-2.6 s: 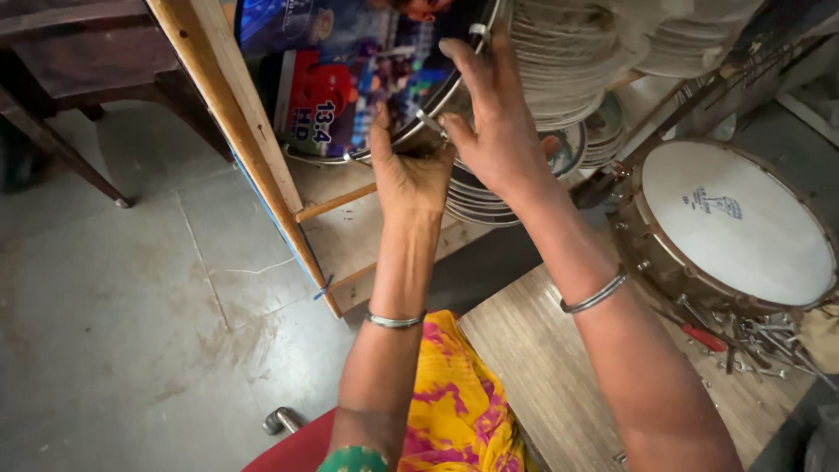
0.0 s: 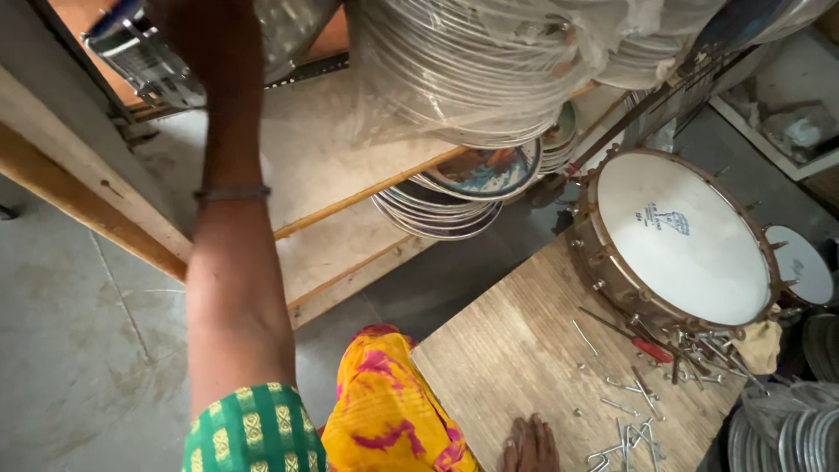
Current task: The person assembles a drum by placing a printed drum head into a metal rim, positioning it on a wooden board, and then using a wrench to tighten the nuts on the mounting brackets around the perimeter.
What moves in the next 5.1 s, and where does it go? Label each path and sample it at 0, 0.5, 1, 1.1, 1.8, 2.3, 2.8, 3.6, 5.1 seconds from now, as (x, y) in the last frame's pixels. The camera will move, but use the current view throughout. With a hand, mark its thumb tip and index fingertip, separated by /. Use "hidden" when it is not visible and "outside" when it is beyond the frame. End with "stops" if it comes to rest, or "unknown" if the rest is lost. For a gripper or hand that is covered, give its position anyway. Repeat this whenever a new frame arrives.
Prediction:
assembled steel drum with colourful printed head: (197, 37) (200, 24) (202, 13) (198, 9) outside outside hidden hidden hidden
drum head printed with man in blue jersey: hidden hidden hidden hidden hidden hidden outside outside (630, 448)
thin black metal hoop: hidden hidden hidden hidden hidden hidden outside outside (634, 424)
right hand: (508, 433)/(518, 411) (510, 428)/(520, 406) (510, 424)/(521, 402) (509, 421)/(521, 399) (504, 409)/(517, 389) (497, 418)/(509, 399) (512, 457)/(516, 442) outside (576, 450)/(589, 436)

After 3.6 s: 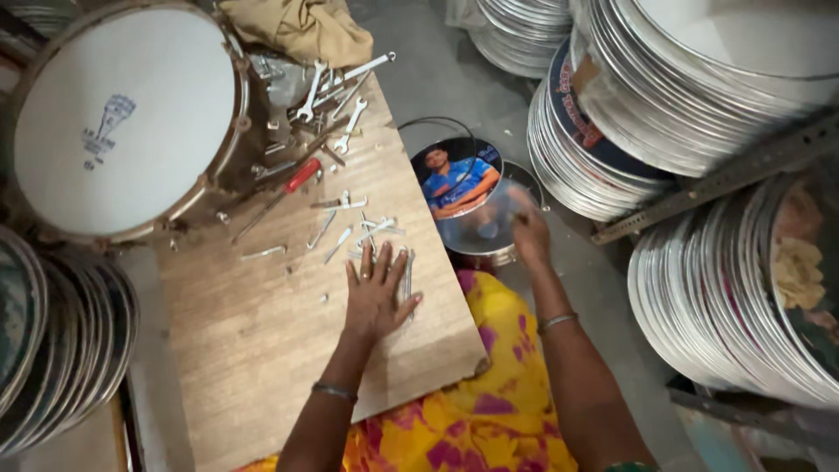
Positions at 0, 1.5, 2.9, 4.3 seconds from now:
drum head printed with man in blue jersey: (456, 178) (457, 154) (487, 125) (93, 455)
thin black metal hoop: (435, 157) (437, 142) (487, 122) (99, 450)
left hand: (419, 295)/(401, 249) (400, 281)/(393, 271) (396, 301)/(382, 263) outside
right hand: (514, 213)/(514, 206) (447, 205)/(440, 186) (548, 91)/(535, 70) (358, 327)/(337, 309)

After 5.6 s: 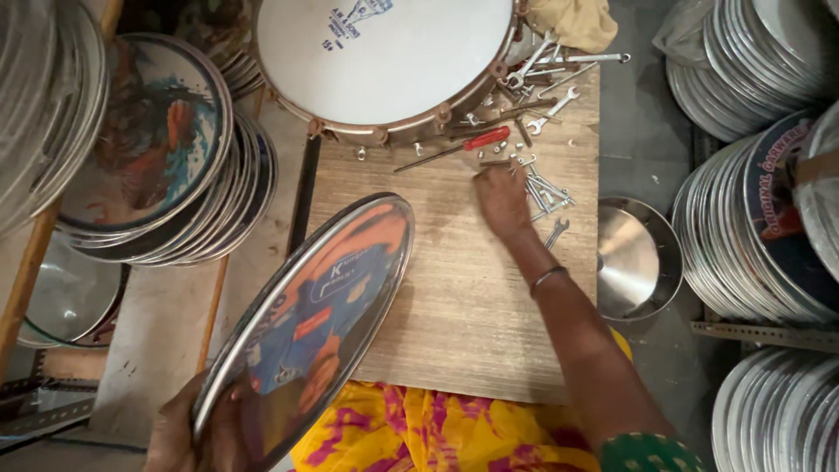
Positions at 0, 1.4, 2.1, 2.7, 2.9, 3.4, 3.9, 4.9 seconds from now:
drum head printed with man in blue jersey: (308, 328) (368, 242) (359, 267) (284, 373) (264, 384) (234, 417) (82, 435) (329, 365)
thin black metal hoop: (305, 328) (368, 239) (359, 265) (281, 374) (261, 385) (230, 418) outside (329, 365)
shiny steel drum shell: (629, 258) (657, 266) (662, 305) (758, 340) (745, 340) (475, 388) (380, 346) (370, 345)
small metal hook bolt: (496, 163) (517, 187) (517, 187) hidden hidden hidden hidden hidden
left hand: (222, 356)/(206, 348) (418, 251)/(404, 248) (398, 264)/(382, 265) (189, 415)/(176, 420) (171, 434)/(159, 441) outside outside (403, 455)/(419, 423)
right hand: (481, 188)/(477, 181) (616, 316)/(621, 309) (671, 297)/(667, 307) outside/(835, 386) outside (512, 395)/(546, 417) (409, 411)/(435, 418) (542, 329)/(555, 272)

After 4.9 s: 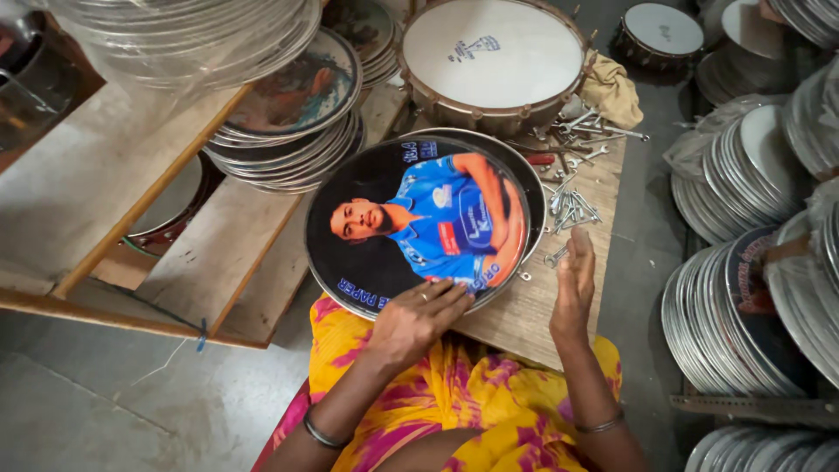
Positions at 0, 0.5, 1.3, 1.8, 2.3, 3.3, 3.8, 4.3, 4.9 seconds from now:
drum head printed with man in blue jersey: (417, 228) (446, 219) (455, 233) (465, 260) (460, 254) (455, 246) (457, 271) (454, 285) (456, 293)
thin black metal hoop: (417, 228) (446, 219) (455, 233) (465, 260) (460, 254) (455, 246) (457, 271) (454, 285) (456, 293)
shiny steel drum shell: (452, 220) (446, 225) (452, 242) (456, 271) (456, 265) (455, 253) (457, 273) (454, 287) (456, 293)
left hand: (447, 316)/(469, 290) (497, 309)/(508, 288) (371, 233)/(359, 214) (356, 260)/(356, 246) (357, 252)/(345, 230) (336, 230)/(342, 220) (348, 272)/(342, 248) (341, 286)/(336, 261) (346, 301)/(366, 298)
right hand: (569, 257)/(582, 230) (529, 251)/(549, 227) (548, 248)/(534, 240) (557, 262)/(543, 252) (563, 252)/(558, 234) (571, 240)/(557, 228) (569, 279)/(570, 261) (567, 294)/(567, 275) (569, 301)/(543, 295)

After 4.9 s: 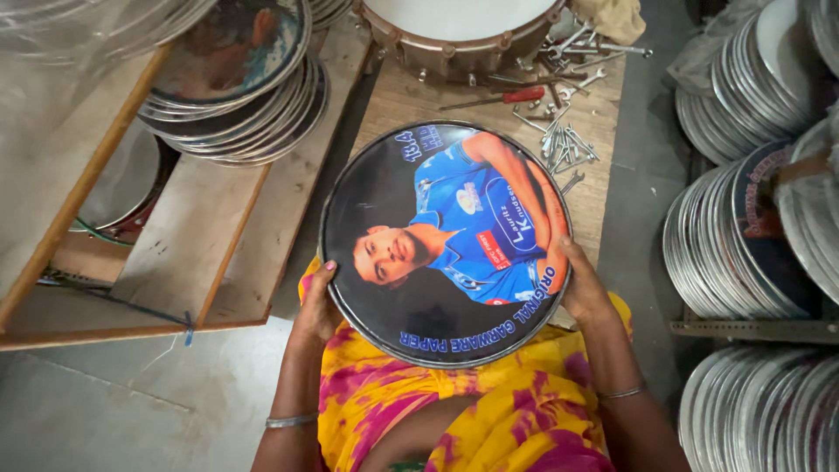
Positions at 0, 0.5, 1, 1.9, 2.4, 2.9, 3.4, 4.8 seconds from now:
drum head printed with man in blue jersey: (446, 243) (461, 235) (531, 327) (428, 204) (415, 201) (416, 191) (428, 189) (424, 159)
thin black metal hoop: (446, 243) (461, 235) (531, 323) (428, 204) (415, 201) (416, 191) (428, 189) (424, 159)
shiny steel drum shell: (446, 243) (461, 225) (516, 261) (428, 204) (414, 203) (416, 195) (427, 191) (424, 164)
small metal hook bolt: hidden hidden hidden hidden hidden hidden (555, 158) (504, 289)
left hand: (330, 264)/(352, 257) (329, 303)/(323, 234) (355, 405)/(331, 283) (322, 227)/(341, 223) (315, 234)/(336, 221) (330, 247)/(354, 236) (352, 253)/(373, 241) (397, 262)/(392, 254)
right hand: (567, 239)/(539, 234) (584, 255)/(563, 237) (631, 305)/(622, 275) (537, 191)/(519, 186) (558, 179)/(526, 178) (571, 198)/(570, 192) (545, 181)/(544, 163) (520, 294)/(511, 290)

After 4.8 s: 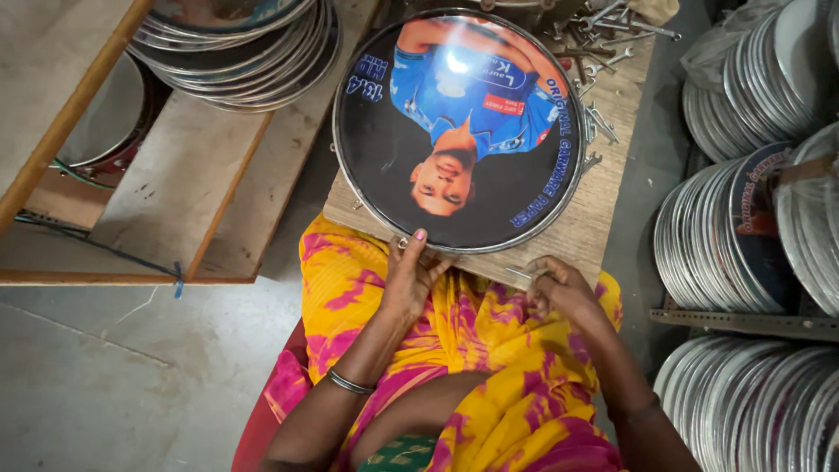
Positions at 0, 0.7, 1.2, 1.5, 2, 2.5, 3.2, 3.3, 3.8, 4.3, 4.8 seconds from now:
small metal hook bolt: (520, 273) (524, 264) (514, 269) (511, 269) (474, 264) (464, 263) stops
left hand: (422, 235)/(415, 227) (435, 265)/(436, 243) (423, 254)/(422, 243) (419, 252)/(418, 241) (425, 256)/(424, 245) (439, 266)/(435, 250) (467, 271)/(464, 258) (466, 269)/(464, 257) (463, 272)/(461, 258) stops
right hand: (538, 279)/(528, 274) (522, 275)/(519, 266) (515, 274)/(511, 264) (514, 274)/(512, 266) (485, 272)/(478, 262) (472, 271)/(467, 262) (473, 273)/(470, 265) (477, 273)/(473, 266) (505, 263)/(503, 255) (661, 327)/(649, 318) (663, 325)/(646, 319)

